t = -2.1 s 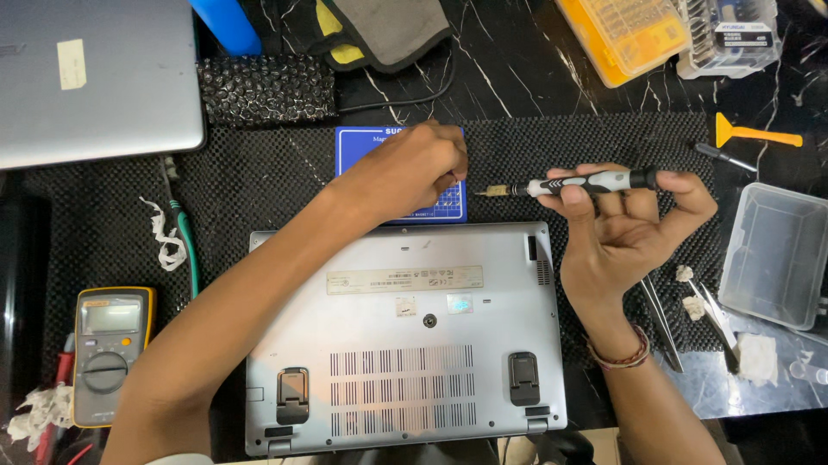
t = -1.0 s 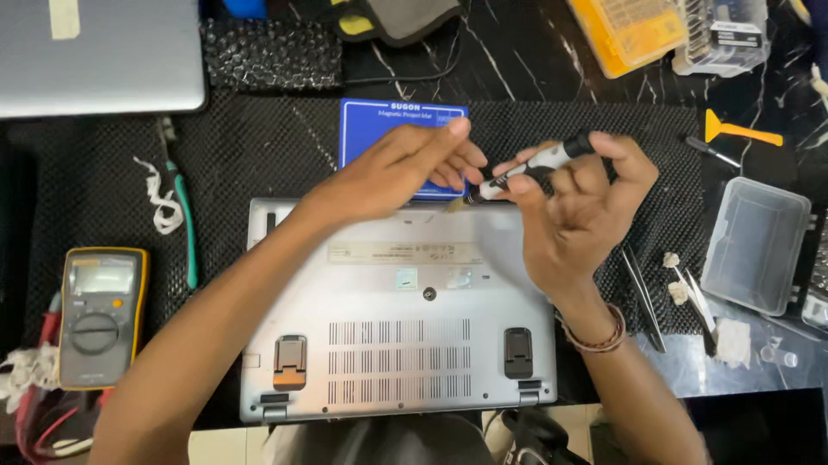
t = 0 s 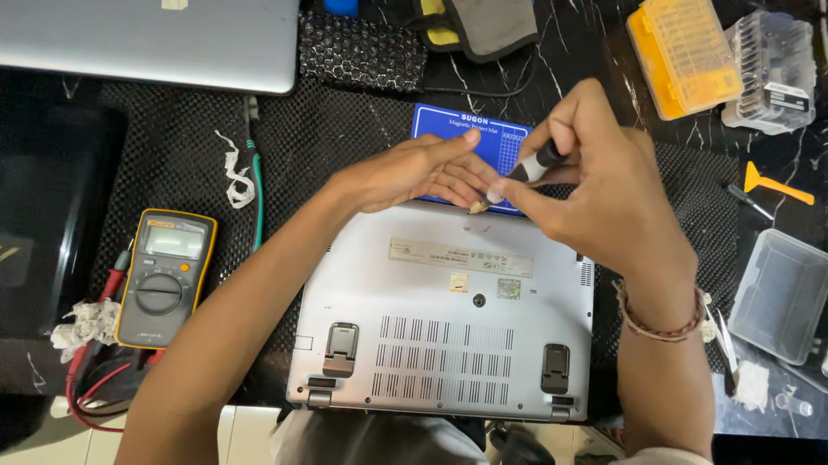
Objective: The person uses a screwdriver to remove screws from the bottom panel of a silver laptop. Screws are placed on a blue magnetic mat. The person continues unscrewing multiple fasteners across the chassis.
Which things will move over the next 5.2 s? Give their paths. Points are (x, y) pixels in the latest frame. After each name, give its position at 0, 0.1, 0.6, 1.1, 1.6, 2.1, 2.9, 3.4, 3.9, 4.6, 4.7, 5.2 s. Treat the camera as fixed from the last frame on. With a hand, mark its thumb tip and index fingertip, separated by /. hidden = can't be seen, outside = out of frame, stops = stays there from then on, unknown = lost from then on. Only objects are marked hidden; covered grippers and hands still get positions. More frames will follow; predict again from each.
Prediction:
black and white precision screwdriver: (524, 172) (531, 178) (533, 184) (532, 198) (516, 188) (516, 200) (510, 199) (517, 194) (520, 197) (506, 201) (504, 202) hidden
left hand: (479, 131)/(498, 185) (479, 132)/(499, 185) (480, 136)/(502, 184) (481, 142)/(500, 184) (481, 143)/(499, 183) (481, 142)/(498, 187) (482, 144)/(495, 183) (481, 142)/(499, 185) (479, 152)/(501, 179) stops
right hand: (505, 185)/(571, 152) (501, 198)/(578, 164) (515, 180)/(540, 172) (506, 202)/(522, 187) (472, 209)/(497, 179) (523, 209)/(530, 206) (471, 162)/(548, 218) (461, 211)/(490, 193) (463, 212)/(491, 187) (465, 181)/(500, 152) (491, 139)/(543, 139) (465, 181)/(510, 159)

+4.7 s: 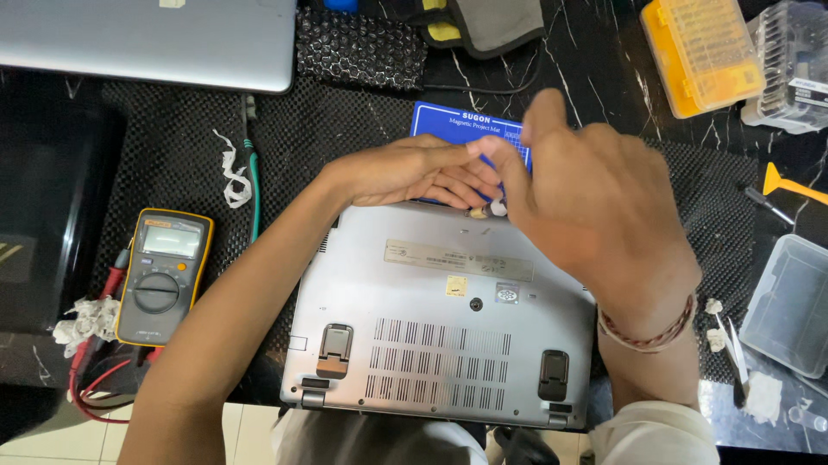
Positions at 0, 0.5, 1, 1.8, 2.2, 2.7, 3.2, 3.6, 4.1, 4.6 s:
black and white precision screwdriver: (502, 207) hidden hidden (526, 214) (567, 203) (606, 178) (606, 165) stops
tiny laptop screw: hidden hidden hidden hidden (487, 203) (522, 189) (535, 175) hidden hidden hidden
left hand: (478, 148)/(498, 187) (478, 150)/(500, 183) (478, 150)/(500, 181) (480, 148)/(495, 185) (471, 210)/(499, 187) (518, 198)/(525, 187) (527, 173)/(527, 176) (489, 168)/(495, 181) (517, 171)/(524, 178) (516, 175)/(525, 172)
right hand: (488, 142)/(544, 142) (460, 185)/(507, 163) (467, 191)/(509, 172) (555, 211)/(521, 217) (579, 215)/(572, 210) (596, 197)/(601, 185) (608, 179)/(612, 171) stops

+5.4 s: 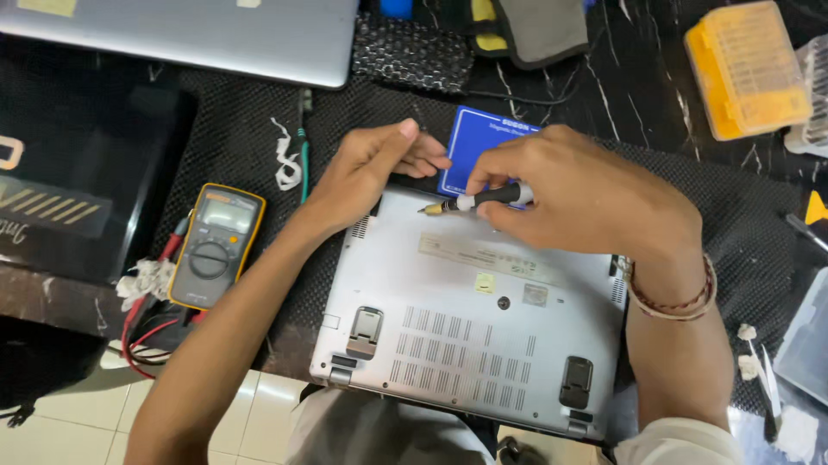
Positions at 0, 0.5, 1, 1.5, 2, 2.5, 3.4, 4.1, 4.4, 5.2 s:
black and white precision screwdriver: (488, 198) (410, 165) (384, 162) (356, 169) hidden hidden hidden (361, 175) (360, 180) (367, 170)
left hand: (412, 126)/(445, 151) (374, 105)/(423, 154) (352, 85)/(410, 154) (345, 83)/(396, 138) (351, 82)/(343, 144) (352, 80)/(352, 140) (359, 97)/(385, 85) (340, 86)/(353, 165) (346, 81)/(392, 131) (364, 118)/(348, 136)
right hand: (484, 211)/(472, 207) (403, 164)/(407, 170) (384, 162)/(401, 175) (387, 162)/(397, 152) (333, 185)/(388, 175) (333, 180)/(376, 167) (364, 191)/(372, 160) (394, 165)/(377, 174) (370, 163)/(397, 162) (397, 158)/(363, 142)

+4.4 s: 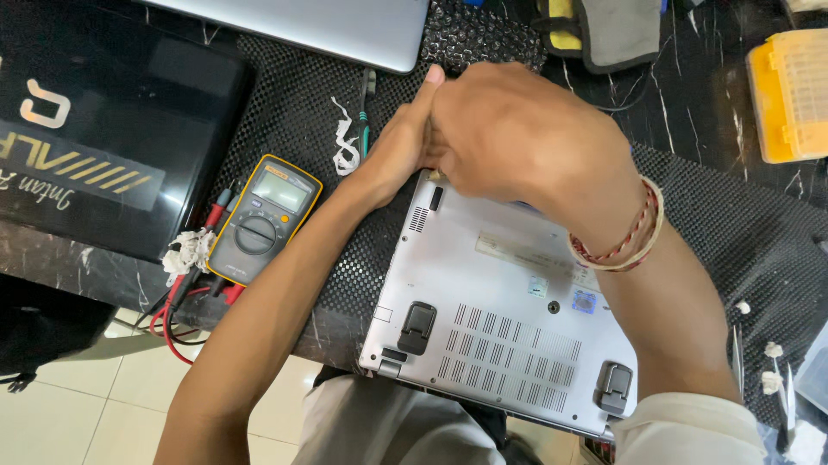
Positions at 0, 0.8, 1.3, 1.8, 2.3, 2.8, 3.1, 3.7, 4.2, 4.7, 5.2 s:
black and white precision screwdriver: (440, 174) (449, 165) (451, 170) (455, 166) (453, 164) (445, 171) (447, 171) (451, 170) (448, 158) (475, 157) (503, 156)
left hand: (435, 69)/(469, 125) (442, 109)/(424, 126) (434, 70)/(445, 147) (433, 71)/(459, 151) (434, 71)/(466, 143) (437, 68)/(476, 145) (436, 69)/(474, 147) (437, 68)/(480, 147) (436, 69)/(456, 133) (437, 70)/(442, 130) (437, 69)/(457, 129)
right hand: (454, 158)/(479, 160) (484, 156)/(448, 135) (490, 160)/(481, 174) (480, 163)/(476, 172) (487, 156)/(495, 165) (488, 155)/(510, 181) (487, 155)/(514, 177) (478, 160)/(513, 192) (447, 187)/(463, 153) (450, 152)/(463, 143) (459, 162)/(474, 149)

